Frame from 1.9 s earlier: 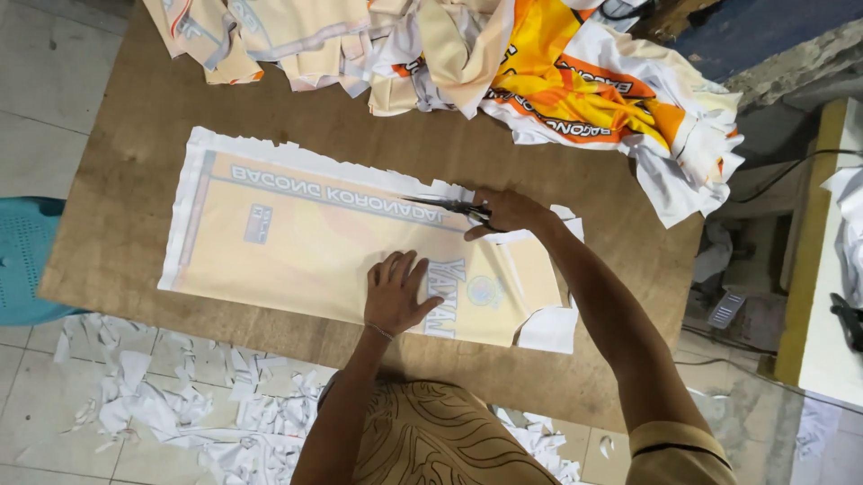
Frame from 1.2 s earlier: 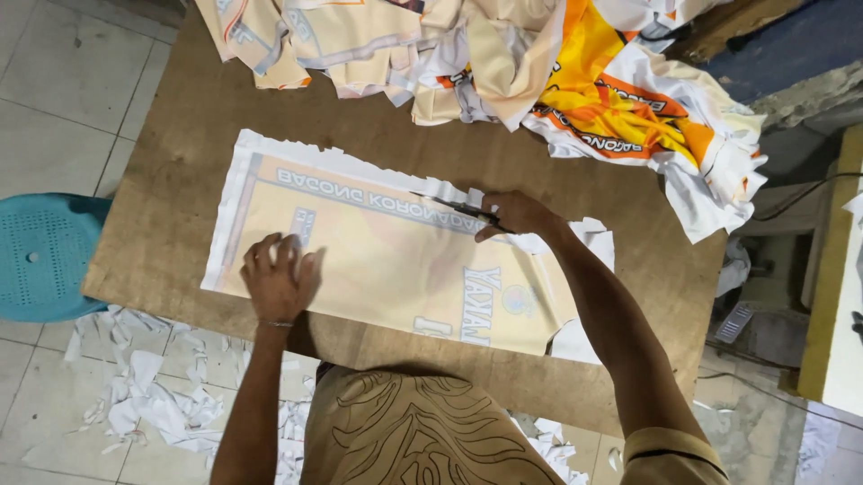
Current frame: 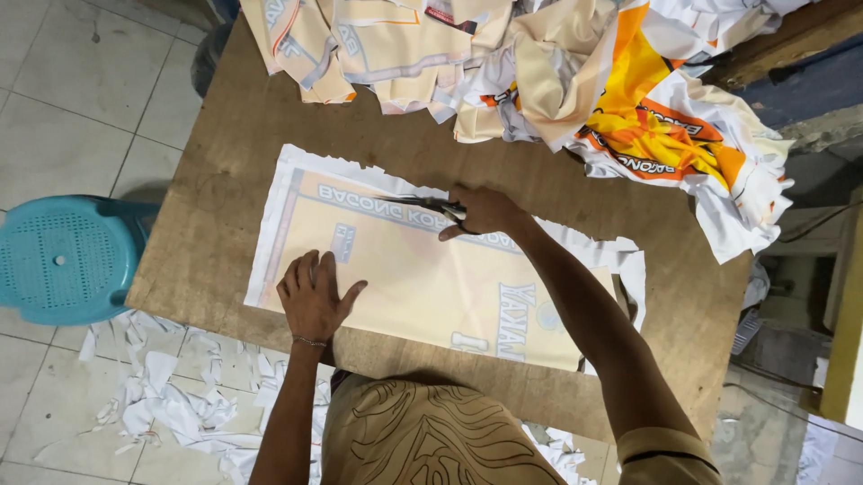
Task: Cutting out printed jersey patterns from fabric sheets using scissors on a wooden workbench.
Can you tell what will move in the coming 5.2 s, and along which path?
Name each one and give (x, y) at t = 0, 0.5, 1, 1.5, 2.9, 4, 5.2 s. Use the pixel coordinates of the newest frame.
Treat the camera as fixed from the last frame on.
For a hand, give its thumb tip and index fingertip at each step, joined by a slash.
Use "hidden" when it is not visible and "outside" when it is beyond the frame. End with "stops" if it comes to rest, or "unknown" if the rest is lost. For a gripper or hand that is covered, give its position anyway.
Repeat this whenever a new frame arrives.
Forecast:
black-handled scissors: (429, 205) (396, 196) (369, 189) (335, 181) outside (428, 414) (386, 390)
folded printed jersey front panel: (438, 269) (438, 269) (438, 269) (438, 269) (462, 279) (523, 275) (511, 275)
left hand: (364, 283)/(328, 254) (363, 286)/(327, 256) (360, 286)/(324, 257) (361, 287)/(325, 258) (640, 360)/(604, 306) (393, 200)/(380, 192) (388, 192)/(385, 170)
right hand: (438, 241)/(451, 208) (410, 233)/(424, 201) (383, 228)/(395, 195) (349, 218)/(362, 186) outside (407, 437)/(409, 451) (361, 416)/(374, 414)

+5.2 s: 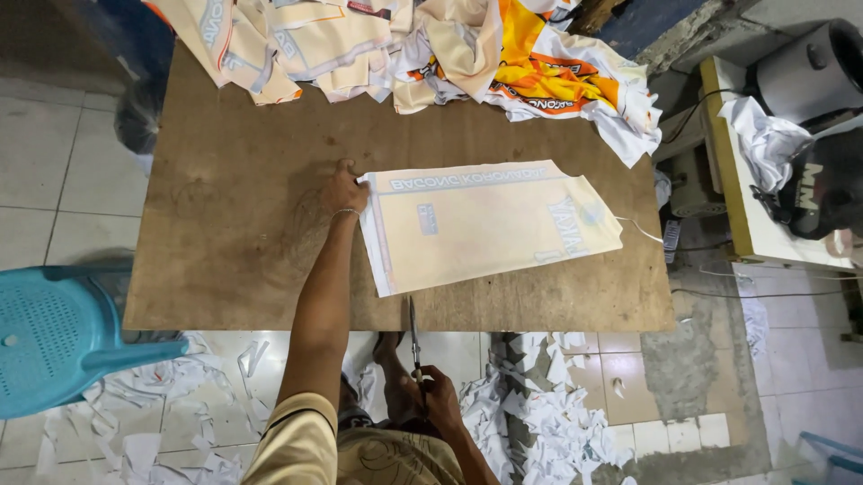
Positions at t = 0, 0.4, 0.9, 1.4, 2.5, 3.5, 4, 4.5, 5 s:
black-handled scissors: (415, 350) (419, 355) (404, 335) (400, 334) (393, 289) (384, 246) (377, 232) (507, 231) (636, 259)
folded printed jersey front panel: (488, 224) (485, 224) (489, 227) (488, 229) (487, 224) (490, 223) (489, 225) (513, 223) (475, 234)
left hand: (361, 183)/(353, 165) (360, 187)/(345, 157) (370, 301)/(365, 281) (386, 304)/(362, 281) (382, 306)/(361, 282) (385, 309)/(365, 290) (384, 312)/(367, 293) (282, 323)/(269, 317) (298, 257)/(279, 258)
right hand: (402, 378)/(411, 378) (406, 377)/(417, 385) (397, 352)/(399, 362) (394, 350)/(398, 360) (387, 297)/(392, 316) (373, 251)/(383, 269) (367, 231)/(379, 249) (482, 240)/(487, 249) (610, 268)/(614, 283)

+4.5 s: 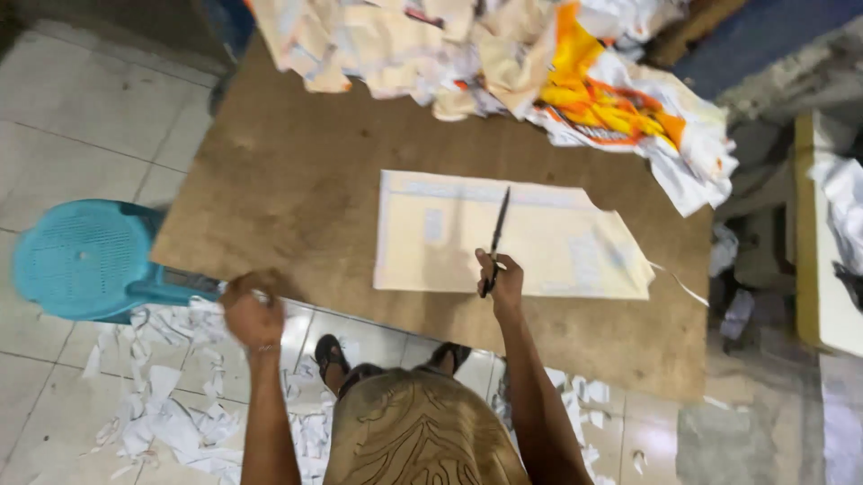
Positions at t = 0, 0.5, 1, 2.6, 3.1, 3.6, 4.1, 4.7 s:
black-handled scissors: (496, 242) (639, 306) (664, 308) (522, 396) (644, 353) (661, 291) (668, 287) (668, 287)
folded printed jersey front panel: (512, 238) (470, 242) (542, 252) hidden hidden hidden hidden hidden
orange number 21 jersey sheet: (515, 57) (515, 57) (515, 57) (525, 41) (394, 174) (461, 224) (476, 229) (488, 293)
left hand: (270, 285)/(260, 277) (299, 228)/(282, 225) (452, 228)/(431, 210) (555, 100)/(553, 100) (340, 223)/(329, 221) (516, 321)/(532, 299) (556, 304)/(559, 256) (337, 162)/(345, 166)
right hand: (475, 249)/(482, 260) (617, 312)/(618, 330) (639, 311)/(635, 322) (523, 426)/(531, 430) (632, 318)/(627, 319) (625, 301)/(642, 301) (563, 299)/(578, 271) (735, 347)/(707, 330)

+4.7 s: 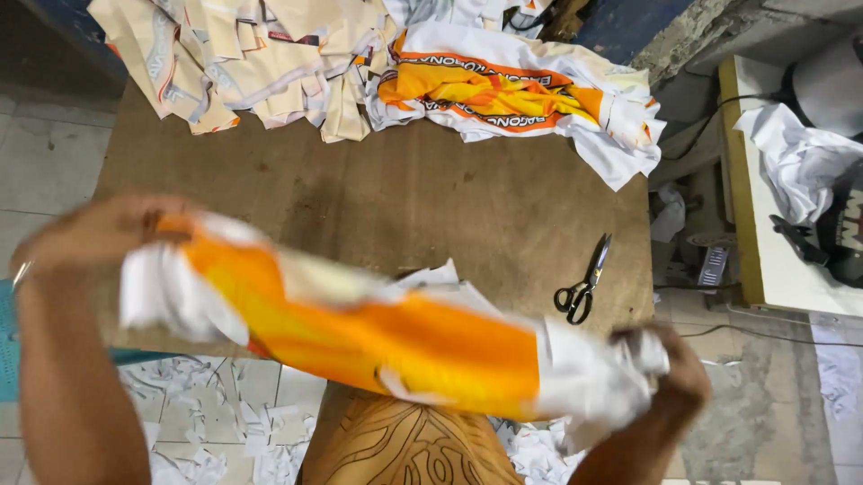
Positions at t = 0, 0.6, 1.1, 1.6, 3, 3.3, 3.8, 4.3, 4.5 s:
orange number 21 jersey sheet: (384, 334) (441, 167) (272, 252) (359, 260) (353, 35) (453, 104) (409, 130) (404, 171) (420, 180)
left hand: (191, 232)/(208, 230) (378, 287)/(374, 249) (178, 244)/(175, 230) (404, 294)/(396, 259) unknown
right hand: (636, 357)/(614, 338) (493, 292)/(509, 266) (442, 293)/(440, 277) (433, 302)/(430, 284) (721, 94)/(746, 75) (634, 237)/(630, 216) (510, 292)/(520, 272) (567, 272)/(569, 259) (532, 303)/(534, 282)

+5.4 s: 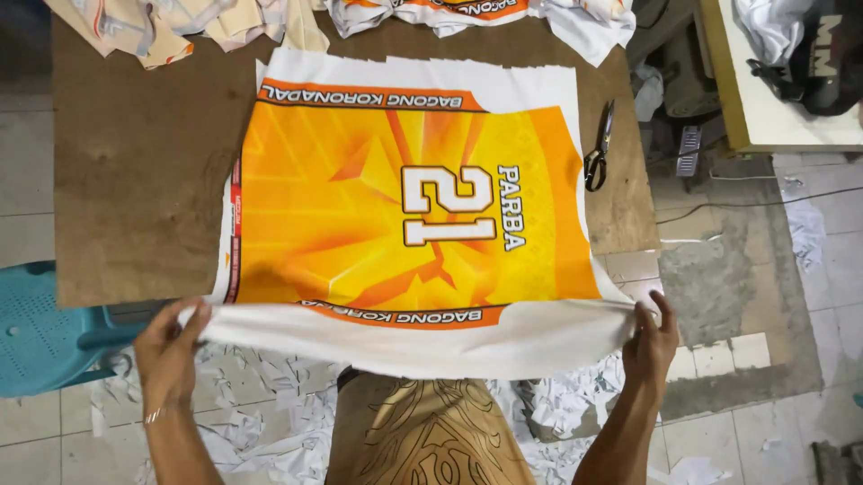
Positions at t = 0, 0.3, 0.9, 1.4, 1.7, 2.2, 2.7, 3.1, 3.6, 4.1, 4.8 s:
orange number 21 jersey sheet: (411, 216) (419, 180) (416, 153) (430, 166) (416, 133) (389, 42) (385, 143) (378, 177) (382, 203) (387, 213) (379, 195)
left hand: (208, 308)/(198, 299) (227, 185)/(216, 174) (262, 152)/(227, 166) (221, 231)/(216, 236) (220, 137)/(216, 138) (114, 87)/(64, 78) (214, 206)/(182, 207) (202, 252)/(176, 238) (187, 203)/(183, 201) (203, 136)/(198, 133) (189, 135)/(172, 123)
right hand: (640, 303)/(649, 292) (614, 200)/(620, 187) (546, 160)/(568, 144) (554, 197)/(588, 196) (586, 155)/(587, 165) (644, 74)/(661, 68) (567, 181)/(579, 179) (559, 213)/(571, 212) (551, 193)/(565, 189) (546, 109)/(539, 102) (552, 87)/(555, 91)

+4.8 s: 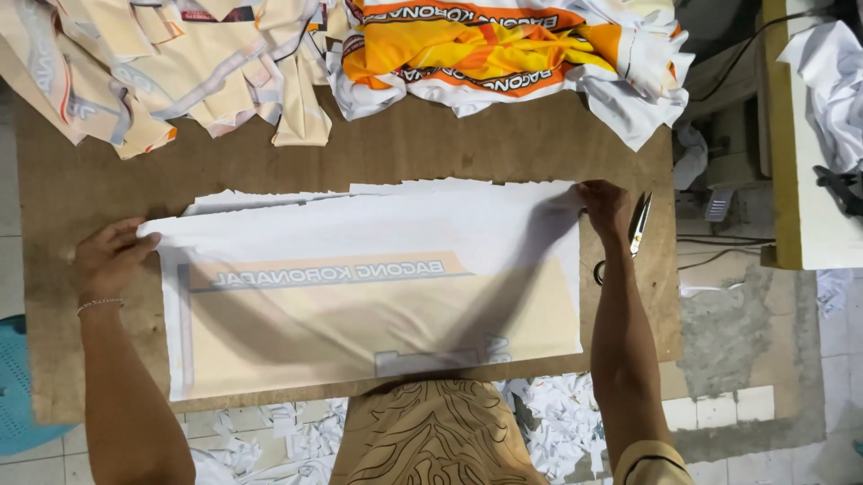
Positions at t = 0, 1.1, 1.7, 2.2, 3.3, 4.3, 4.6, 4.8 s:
black-handled scissors: (636, 234) (636, 234) (636, 234) (636, 234) (636, 234) (630, 254) (610, 309) (603, 397)
orange number 21 jersey sheet: (375, 286) (373, 275) (372, 265) (379, 251) (358, 269) (367, 270) stops
left hand: (161, 236)/(143, 221) (153, 202)/(145, 197) (161, 189)/(150, 202) (195, 271)/(150, 276) (398, 314)/(390, 287) (558, 326)/(559, 305) (536, 277)/(540, 253) (536, 251)/(540, 227)
right hand: (577, 184)/(579, 185) (565, 180)/(568, 172) (556, 166)/(555, 157) (539, 275)/(554, 263) (565, 329)/(572, 331) (614, 279)/(620, 272) (595, 340)/(605, 321) (579, 431)/(590, 415)

